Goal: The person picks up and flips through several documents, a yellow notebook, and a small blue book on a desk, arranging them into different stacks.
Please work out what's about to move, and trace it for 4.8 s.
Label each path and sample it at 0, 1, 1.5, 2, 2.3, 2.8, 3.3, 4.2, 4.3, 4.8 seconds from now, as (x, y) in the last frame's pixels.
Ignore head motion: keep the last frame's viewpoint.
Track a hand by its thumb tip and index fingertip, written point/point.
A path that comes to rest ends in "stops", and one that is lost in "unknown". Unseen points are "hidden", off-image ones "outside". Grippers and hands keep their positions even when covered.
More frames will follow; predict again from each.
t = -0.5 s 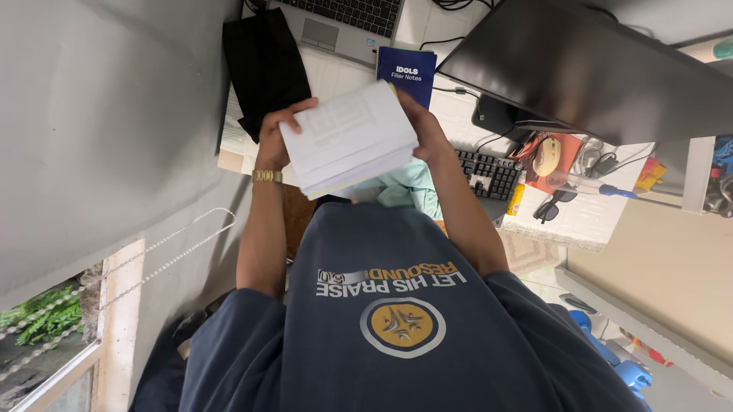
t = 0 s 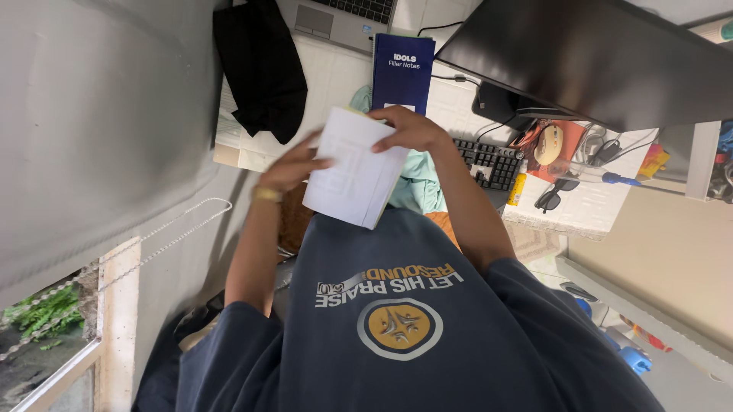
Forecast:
stack of white papers: (356, 168) (438, 143) (352, 98) (354, 99) (356, 96) (360, 105) (359, 88) (354, 108) (351, 110) (374, 120)
blue Idols filler notebook: (402, 76) (395, 71) (304, 89) hidden hidden hidden hidden (297, 104) (299, 106) (334, 112)
green spiral notebook with portrait cover: hidden hidden hidden hidden hidden hidden hidden (279, 96) (285, 96) (305, 111)
left hand: (329, 166)/(331, 136) (383, 88)/(374, 72) (311, 100)/(307, 74) (347, 105)/(334, 80) (348, 101)/(334, 79) (344, 103)/(338, 92) (335, 95)/(335, 79) (306, 98)/(297, 96) (311, 98)/(301, 97) (302, 93)/(296, 99)
right hand: (375, 150)/(365, 122) (447, 152)/(448, 138) (363, 106)/(371, 73) (366, 104)/(365, 84) (362, 102)/(362, 81) (363, 103)/(360, 88) (360, 111)/(363, 93) (369, 117)/(372, 101) (365, 120)/(369, 104) (382, 131)/(389, 117)

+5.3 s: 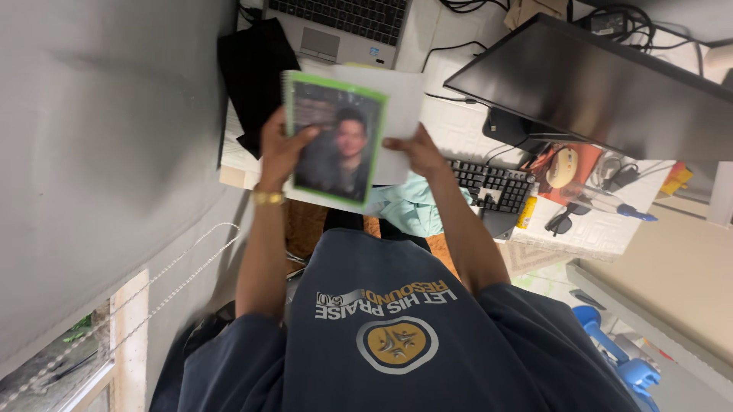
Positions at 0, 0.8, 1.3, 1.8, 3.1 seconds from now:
stack of white papers: (392, 120) (369, 113) (376, 106) (361, 84) hidden
green spiral notebook with portrait cover: (334, 142) (369, 118) (375, 116) (391, 108) (282, 63)
black folded cloth: (258, 80) (258, 80) (258, 80) (275, 77) (279, 142)
left hand: (314, 129)/(301, 112) (360, 119)/(347, 95) (341, 111)/(333, 90) (263, 110)/(247, 107) (261, 163)/(257, 146)
right hand: (390, 143)/(389, 123) (373, 120)/(376, 100) (382, 124)/(386, 112) (391, 123)/(397, 113) (288, 81)/(313, 81)

